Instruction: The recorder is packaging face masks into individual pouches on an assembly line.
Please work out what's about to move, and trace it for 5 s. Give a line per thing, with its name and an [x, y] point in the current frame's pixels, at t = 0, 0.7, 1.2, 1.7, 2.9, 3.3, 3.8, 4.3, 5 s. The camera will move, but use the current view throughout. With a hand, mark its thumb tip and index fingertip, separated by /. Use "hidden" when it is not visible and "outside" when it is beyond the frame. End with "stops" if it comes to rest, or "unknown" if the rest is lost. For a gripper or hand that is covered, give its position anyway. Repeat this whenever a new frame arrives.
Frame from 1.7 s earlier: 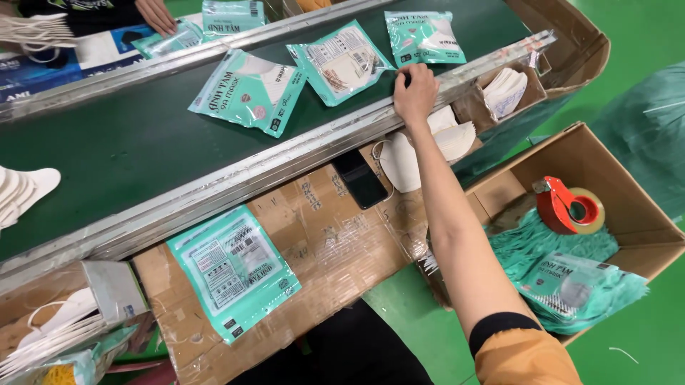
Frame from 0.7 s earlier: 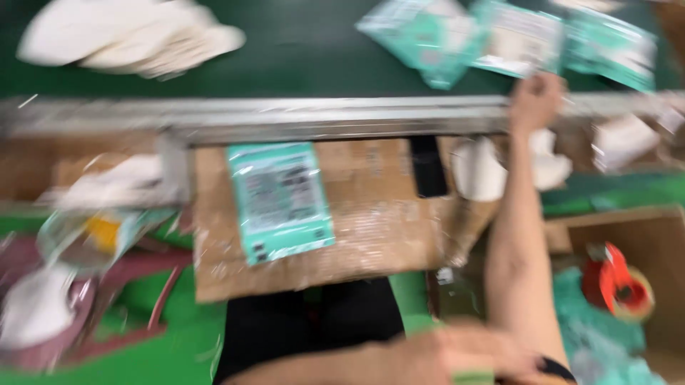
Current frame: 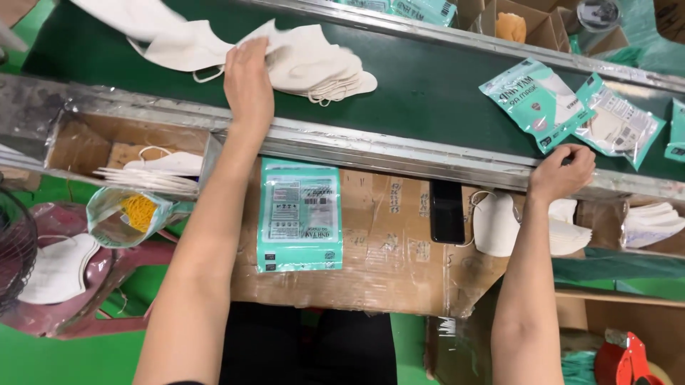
stack of white masks: [310, 64] [399, 195] [403, 265] [414, 263] [327, 277] [330, 263] [349, 217] hidden hidden
teal mask pouch: [301, 218] [301, 218] [301, 218] [301, 218] [337, 219] [321, 207] [341, 201] [321, 261] [370, 295]
left hand: [269, 60]/[271, 44] [386, 201]/[408, 188] [395, 288]/[383, 222] [401, 282]/[391, 229] [318, 275]/[318, 262] [325, 258]/[326, 248] [356, 310]/[365, 306] [351, 294]/[351, 274] [324, 276]/[324, 271]
right hand: [566, 150]/[561, 153] [433, 232]/[471, 192] [394, 277]/[432, 235] [411, 280]/[421, 257] [350, 257]/[360, 247] [353, 250]/[370, 230] [366, 262]/[359, 249] [357, 296]/[362, 283] [414, 272]/[415, 269]

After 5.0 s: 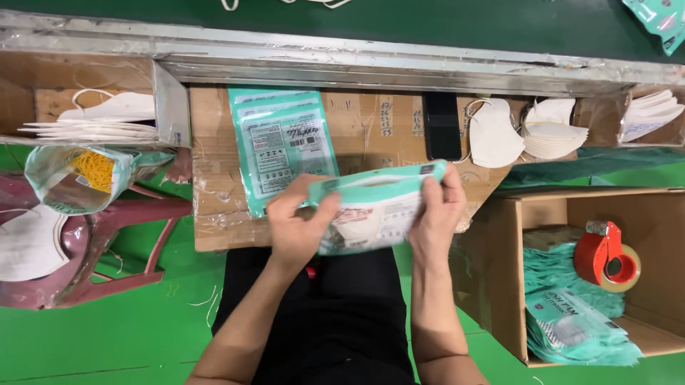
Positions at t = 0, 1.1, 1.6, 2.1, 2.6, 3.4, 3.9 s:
stack of white masks: hidden hidden hidden outside outside [417, 173] [414, 197]
teal mask pouch: [372, 209] [339, 207] [327, 206] [335, 160] [631, 28] stops
left hand: [330, 192]/[330, 186] [352, 205]/[345, 191] [335, 185]/[332, 184] [319, 106]/[321, 108] outside [401, 209]/[392, 133] [397, 211]/[393, 160]
right hand: [421, 177]/[422, 174] [363, 199]/[364, 194] [358, 199]/[363, 196] [393, 168]/[394, 169] [488, 84]/[482, 65] [408, 197]/[444, 147] [398, 207]/[439, 163]

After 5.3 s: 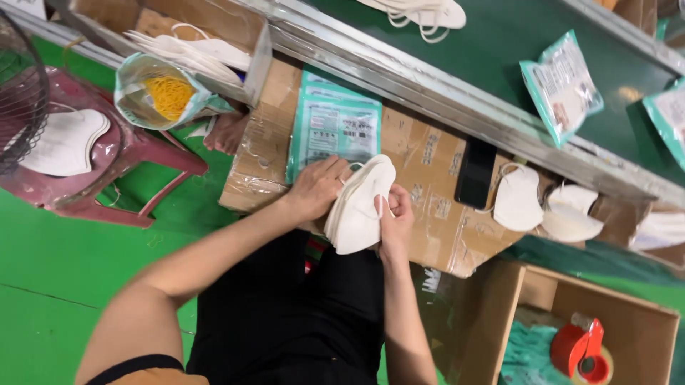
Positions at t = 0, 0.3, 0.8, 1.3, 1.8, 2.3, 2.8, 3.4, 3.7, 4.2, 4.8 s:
stack of white masks: [360, 205] [356, 217] [378, 212] [423, 175] hidden hidden hidden hidden hidden hidden hidden
teal mask pouch: [337, 137] [341, 147] [383, 154] [403, 165] [406, 215] [412, 237] [407, 236] [400, 236] [398, 237] [406, 241] [443, 174]
left hand: [343, 186]/[346, 176] [344, 183]/[349, 176] [364, 190]/[364, 170] [388, 218]/[390, 211] [427, 218]/[440, 189] [403, 196]/[404, 192] [395, 207]/[406, 200] [393, 214]/[398, 210] [396, 223]/[400, 216] [410, 237]/[413, 234] [454, 127]/[448, 127]
right hand: [379, 196]/[381, 185] [371, 204]/[375, 198] [399, 199]/[411, 187] [409, 205]/[406, 194] [413, 228]/[427, 216] [464, 224]/[464, 223] [449, 221]/[448, 219] [422, 226]/[423, 230] [412, 235]/[416, 231] [420, 244]/[430, 241] [488, 270]/[490, 267]

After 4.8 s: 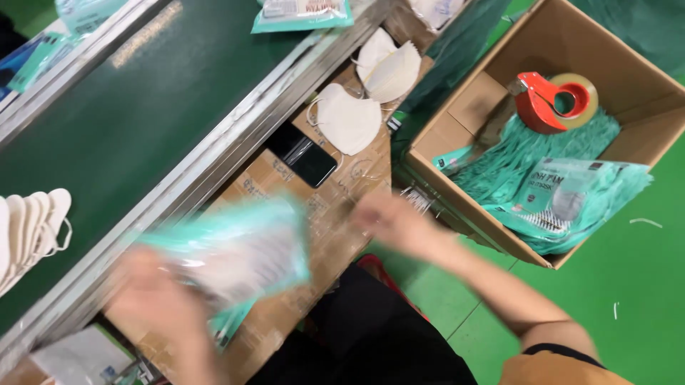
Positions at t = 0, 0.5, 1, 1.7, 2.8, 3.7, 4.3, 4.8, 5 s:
stack of white masks: [29, 235] [29, 235] [29, 235] [29, 235] [29, 235] [365, 203] [341, 205] [346, 217] [343, 213]
teal mask pouch: [230, 255] outside outside outside outside outside hidden hidden hidden
left hand: [168, 253]/[169, 255] [233, 64]/[185, 44] [277, 44]/[229, 8] [261, 58]/[221, 30] [204, 130]/[185, 102] [281, 300]/[245, 276] [316, 264]/[272, 239] [319, 266]/[266, 252] [324, 265]/[264, 243]
right hand: [363, 224]/[363, 220] [503, 27]/[501, 22] outside outside [408, 127]/[410, 132] [331, 239]/[313, 225] [312, 270]/[308, 200] stops

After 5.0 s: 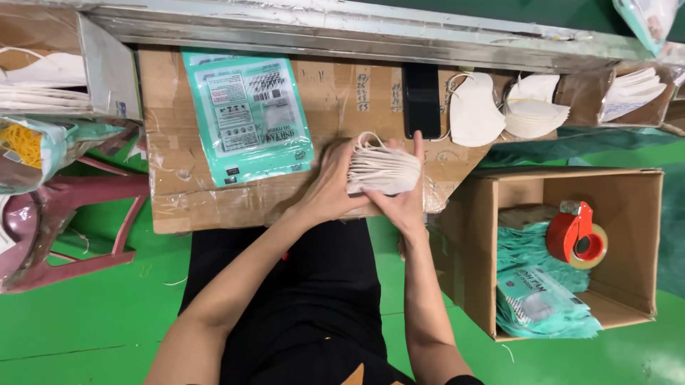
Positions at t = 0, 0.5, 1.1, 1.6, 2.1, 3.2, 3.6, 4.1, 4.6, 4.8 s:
stack of white masks: [383, 169] [391, 156] [316, 163] [313, 179] [319, 155] hidden hidden hidden hidden hidden
teal mask pouch: [252, 121] [252, 121] [249, 104] [258, 97] [276, 92] [342, 192] [335, 197] [412, 64] outside outside
pile of teal pouches: [249, 118] [249, 118] [249, 118] [249, 118] [249, 118] [249, 118] [249, 118] [254, 106] [257, 89] [251, 100]
left hand: [373, 195]/[354, 133] [377, 175]/[364, 127] [258, 165]/[264, 151] [268, 164]/[266, 154] [285, 159]/[276, 142] [292, 169]/[287, 161] [297, 179]/[294, 173] [269, 165]/[229, 117] [238, 143]/[185, 110] [230, 145]/[177, 109]
right hand: [367, 190]/[426, 135] [381, 182]/[409, 145] [341, 152]/[344, 137] [310, 165]/[320, 155] [322, 163]/[327, 146] [396, 159]/[398, 150] [367, 174]/[370, 170] [438, 81]/[459, 77] [294, 136]/[319, 102] [300, 135]/[322, 104]

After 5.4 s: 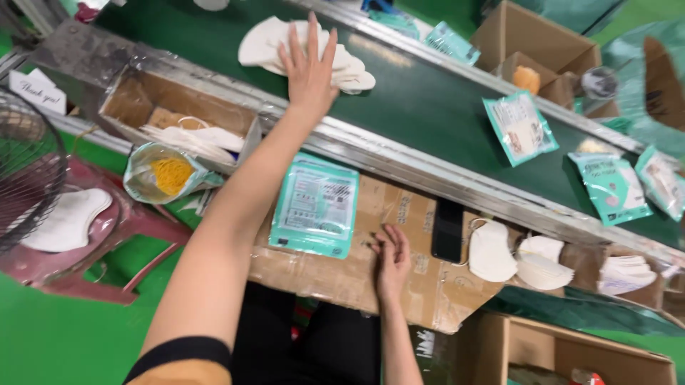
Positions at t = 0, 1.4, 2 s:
stack of white masks: [305, 56] [407, 282] [333, 276]
left hand: [331, 89]/[332, 42] [388, 287]/[391, 249] [314, 265]/[323, 255]
right hand: [387, 241]/[392, 226] [410, 292]/[413, 276] [354, 271]/[358, 261]

